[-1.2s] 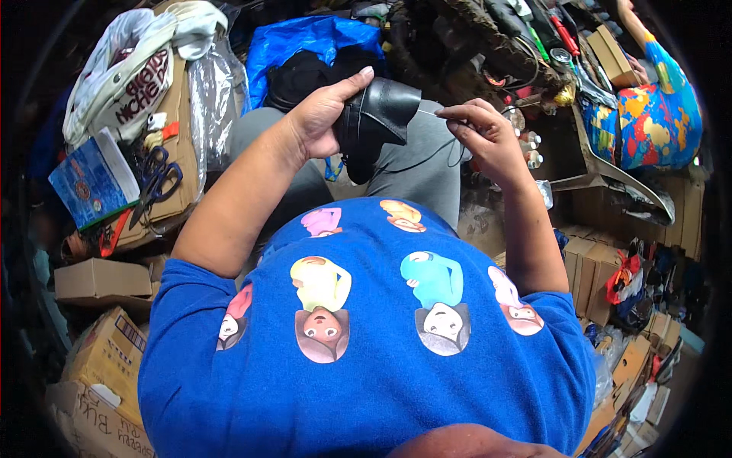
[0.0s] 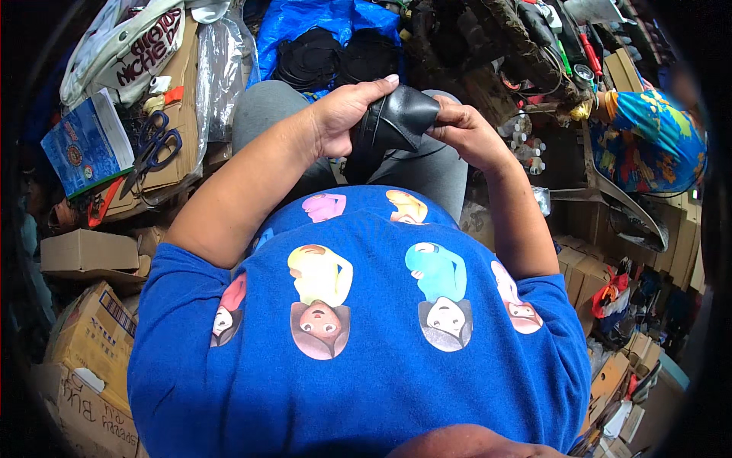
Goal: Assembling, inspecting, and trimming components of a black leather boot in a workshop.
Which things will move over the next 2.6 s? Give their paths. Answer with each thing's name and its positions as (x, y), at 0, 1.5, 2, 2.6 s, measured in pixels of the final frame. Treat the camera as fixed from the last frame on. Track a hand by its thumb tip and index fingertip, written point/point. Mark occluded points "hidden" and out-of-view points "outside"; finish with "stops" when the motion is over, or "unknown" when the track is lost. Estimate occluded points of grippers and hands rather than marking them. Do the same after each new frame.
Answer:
black leather boot upper: (392, 121) (394, 133) (396, 130) (378, 126)
left hand: (395, 77)/(411, 102) (403, 104)/(414, 119) (407, 103)/(416, 112) (398, 76)/(409, 95)
right hand: (424, 134)/(411, 123) (411, 147)/(399, 136) (413, 136)/(403, 127) (400, 122)/(396, 110)

